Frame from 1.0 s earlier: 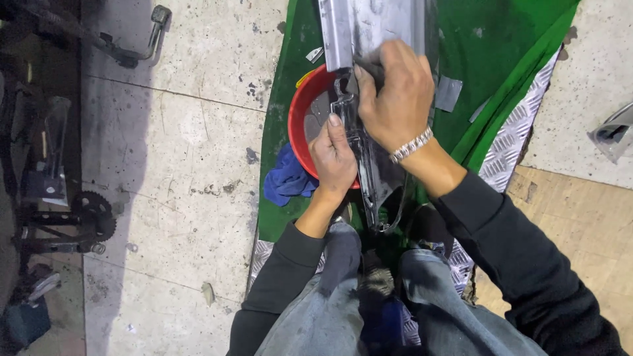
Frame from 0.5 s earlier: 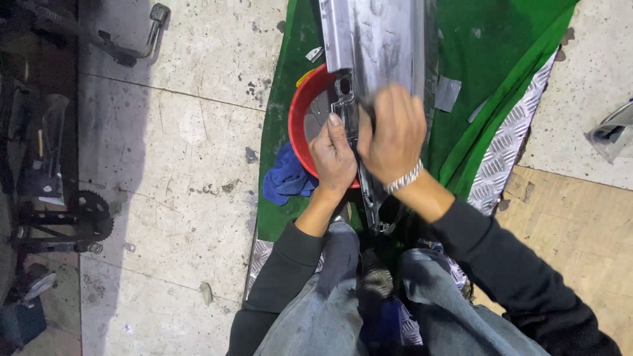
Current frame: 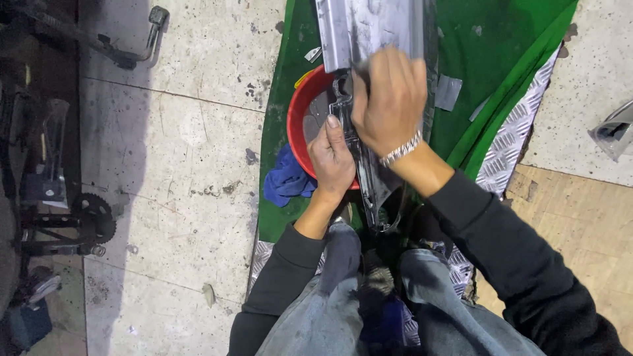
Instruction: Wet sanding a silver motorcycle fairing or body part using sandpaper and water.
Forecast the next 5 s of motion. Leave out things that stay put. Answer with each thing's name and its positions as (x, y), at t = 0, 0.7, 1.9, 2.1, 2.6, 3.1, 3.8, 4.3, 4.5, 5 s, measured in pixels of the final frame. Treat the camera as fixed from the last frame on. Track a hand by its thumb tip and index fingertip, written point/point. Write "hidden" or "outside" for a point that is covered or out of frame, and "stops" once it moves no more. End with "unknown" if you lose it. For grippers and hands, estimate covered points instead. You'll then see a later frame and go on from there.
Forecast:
dark gray sandpaper piece: (363, 73) (372, 177) (385, 112) (381, 91) (397, 39) (416, 119) (399, 115) (390, 109) (387, 101) (389, 93)
silver motorcycle fairing: (381, 59) (400, 75) (392, 70) (388, 70) stops
left hand: (329, 122)/(343, 144) (364, 180)/(357, 167) (370, 101)/(370, 96) (360, 101)/(362, 92) (321, 120)/(338, 123) (331, 114)/(336, 118) (370, 88)/(375, 74) (347, 119)/(348, 107) (345, 121)/(348, 113) (347, 120)/(348, 115)
right hand: (357, 67)/(363, 73) (366, 178)/(368, 163) (371, 173)/(400, 140) (356, 153)/(363, 107) (388, 91)/(392, 40) (403, 148)/(408, 123) (378, 166)/(392, 125) (364, 157)/(364, 117) (360, 154)/(362, 112) (368, 128)/(361, 97)

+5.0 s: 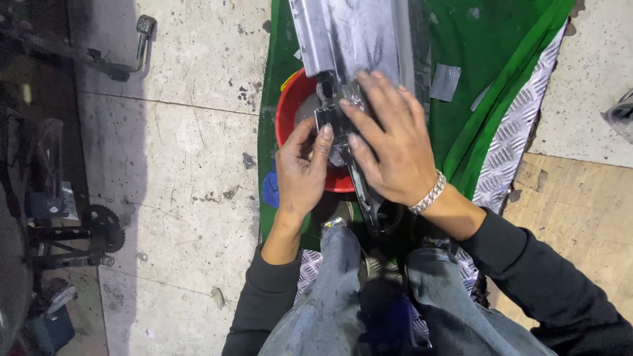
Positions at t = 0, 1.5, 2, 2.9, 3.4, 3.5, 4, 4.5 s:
dark gray sandpaper piece: (370, 97) (382, 142) (385, 130) (376, 113) (378, 121) (376, 122) (369, 129) (364, 120)
right hand: (350, 134)/(341, 102) (358, 130)/(373, 132) (356, 130)/(385, 123) (354, 107)/(356, 100) (354, 112)/(355, 110) (352, 111)/(352, 111) (351, 114)/(352, 116) (350, 107)/(349, 105)

